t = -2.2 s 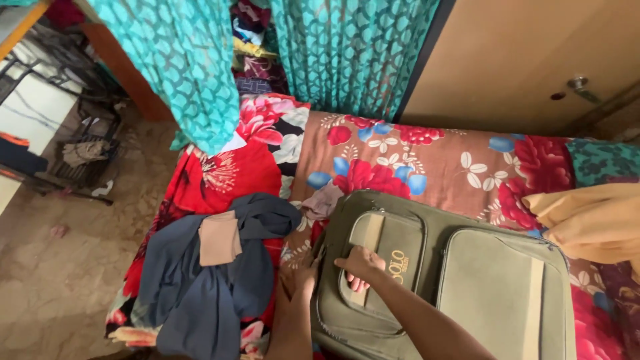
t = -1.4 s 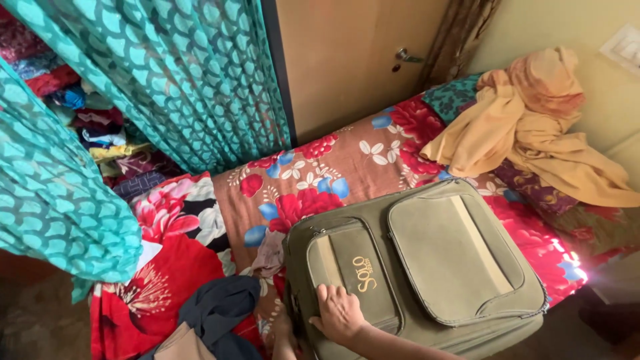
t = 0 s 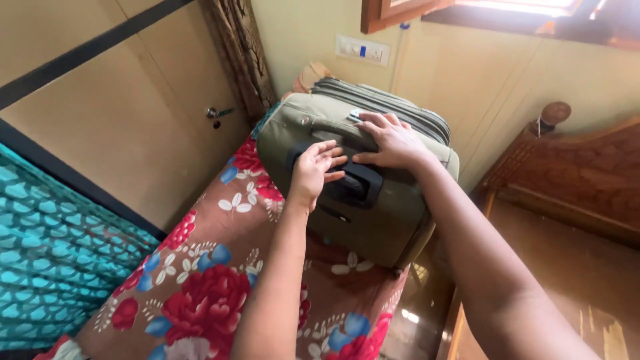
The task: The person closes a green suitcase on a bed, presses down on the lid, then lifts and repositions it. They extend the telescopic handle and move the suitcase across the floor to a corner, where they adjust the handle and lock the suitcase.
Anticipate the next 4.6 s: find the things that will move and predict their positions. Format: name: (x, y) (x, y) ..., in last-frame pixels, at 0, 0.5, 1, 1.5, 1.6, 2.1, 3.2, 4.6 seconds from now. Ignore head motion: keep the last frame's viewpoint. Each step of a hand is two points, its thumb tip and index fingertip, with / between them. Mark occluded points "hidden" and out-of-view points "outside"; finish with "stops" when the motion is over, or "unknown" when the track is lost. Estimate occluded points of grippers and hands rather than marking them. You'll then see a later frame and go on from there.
olive green suitcase: (355, 180) (360, 180) (361, 179) (374, 181) (371, 180) (363, 187) (355, 180) (409, 220)
left hand: (330, 156)/(339, 145) (330, 179)/(334, 155) (331, 165)/(332, 160) (322, 90)/(316, 80) (313, 68)/(309, 52) (327, 176)/(333, 160) (333, 134)/(329, 122) (412, 228)/(397, 183)
right hand: (356, 158)/(359, 126) (358, 156)/(356, 124) (358, 152)/(357, 121) (361, 152)/(357, 120) (360, 151)/(357, 119) (370, 123)/(362, 126) (336, 138)/(340, 129) (404, 202)/(401, 178)

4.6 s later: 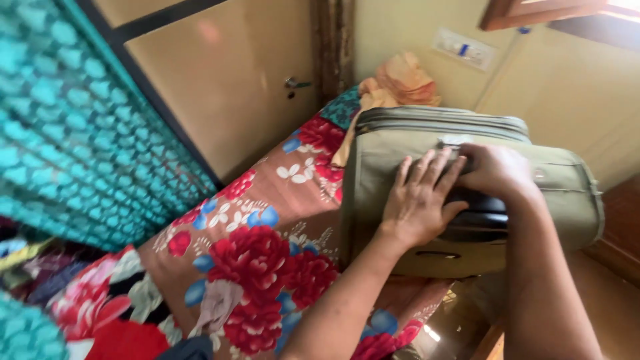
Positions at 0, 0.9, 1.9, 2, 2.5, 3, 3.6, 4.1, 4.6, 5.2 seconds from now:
olive green suitcase: (460, 195) (462, 210) (457, 204) (460, 203) (463, 188) (453, 181) (435, 182) (438, 183) (455, 180) (479, 171)
left hand: (464, 202)/(459, 154) (462, 260)/(456, 189) (432, 240)/(452, 181) (433, 237)/(452, 178) (432, 215)/(448, 156) (425, 208)/(439, 142) (414, 138)/(405, 137) (418, 132)/(407, 144) (448, 133)/(436, 143) (490, 166)/(461, 141)
right hand: (457, 178)/(458, 155) (463, 194)/(476, 168) (455, 176)/(456, 167) (455, 174)/(457, 164) (445, 163)/(453, 149) (425, 154)/(437, 139) (419, 161)/(426, 143) (420, 161)/(425, 149) (444, 170)/(444, 154) (480, 173)/(478, 147)

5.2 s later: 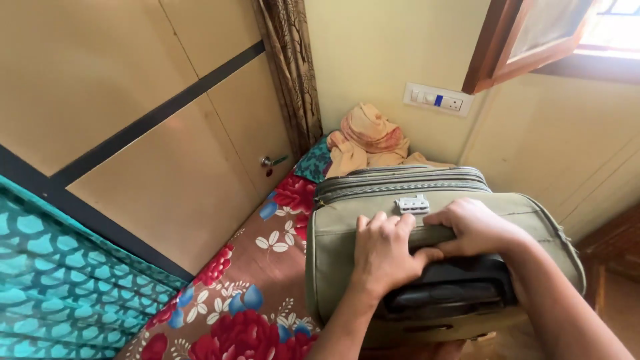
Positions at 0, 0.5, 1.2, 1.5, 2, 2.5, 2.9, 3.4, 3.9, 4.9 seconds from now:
olive green suitcase: (435, 255) (441, 235) (447, 252) (447, 286) (493, 354) outside outside outside outside outside
left hand: (443, 253)/(410, 226) (444, 249)/(411, 224) (462, 272)/(430, 241) (469, 327)/(442, 297) outside outside outside outside outside outside
right hand: (436, 254)/(429, 225) (432, 248)/(422, 221) (443, 264)/(445, 238) (451, 325)/(457, 298) outside/(512, 349) outside outside outside outside outside

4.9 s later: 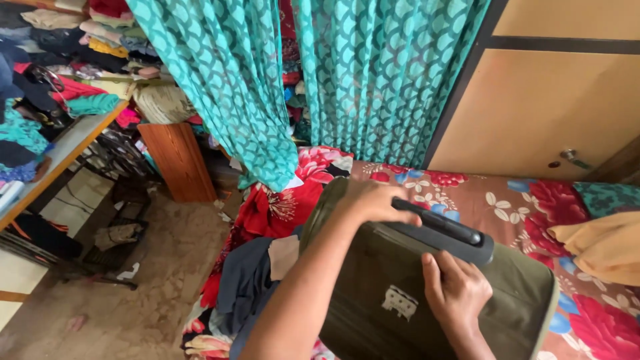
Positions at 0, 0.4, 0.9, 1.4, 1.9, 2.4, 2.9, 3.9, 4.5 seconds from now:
olive green suitcase: (425, 285) (434, 278) (411, 251) (387, 226) (385, 229) (375, 216) (326, 184) (176, 228) (163, 228)
left hand: (414, 227)/(401, 198) (354, 188)/(353, 186) (295, 281)/(292, 276) (311, 296)/(297, 302) (415, 195)/(418, 162) (387, 148)/(357, 136) (299, 97)/(268, 113) (78, 286)/(84, 308) (39, 249)/(49, 268)
right hand: (427, 253)/(439, 272) (425, 239)/(446, 259) (369, 233)/(386, 234) (331, 230)/(352, 220) (305, 272)/(312, 232) (305, 241)/(315, 214) (280, 176)/(285, 166) (185, 194)/(169, 179) (152, 181)/(148, 168)

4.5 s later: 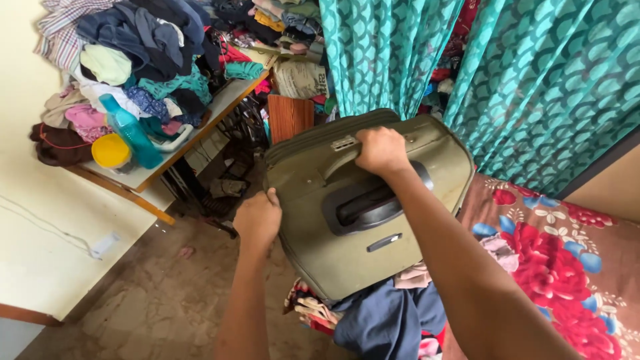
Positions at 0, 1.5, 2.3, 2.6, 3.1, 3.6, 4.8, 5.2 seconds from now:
olive green suitcase: (365, 200) (364, 187) (355, 185) (354, 186) (354, 194) (353, 194) (304, 180) (276, 176)
left hand: (271, 190)/(268, 208) (367, 154)/(359, 151) (365, 152)/(352, 156) (367, 156)/(354, 162) (365, 160)/(356, 165) (345, 148)/(350, 160) (325, 156)/(318, 147) (302, 175)/(294, 174)
right hand: (363, 154)/(359, 142) (390, 192)/(388, 197) (387, 189)/(378, 217) (386, 189)/(379, 210) (401, 165)/(391, 181) (396, 102)/(380, 105) (343, 160)/(338, 155) (269, 171)/(276, 169)

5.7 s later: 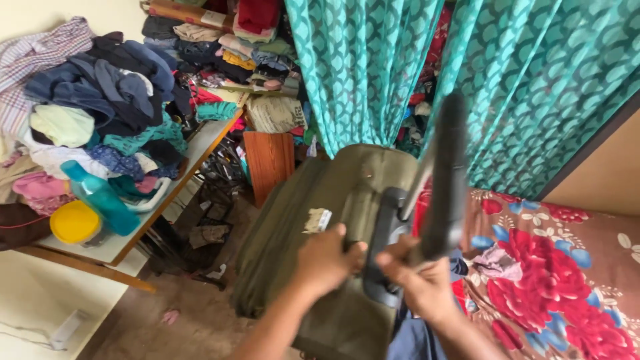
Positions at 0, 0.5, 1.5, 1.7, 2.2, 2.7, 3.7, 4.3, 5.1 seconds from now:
olive green suitcase: (330, 250) (302, 263) (137, 302) (138, 306) (81, 356) outside outside (148, 352) (173, 329)
left hand: (363, 245)/(344, 242) (313, 215)/(325, 207) (109, 312)/(128, 306) (104, 318)/(117, 314) (120, 347)/(118, 354) outside (178, 345)/(160, 341) (204, 303)/(184, 293) (227, 297)/(212, 281)
right hand: (383, 262)/(396, 273) (312, 248)/(316, 250) (25, 333)/(27, 323) (16, 352)/(23, 348) (104, 341)/(115, 344) outside (123, 328)/(129, 305) (159, 292)/(165, 276) (191, 275)/(201, 265)

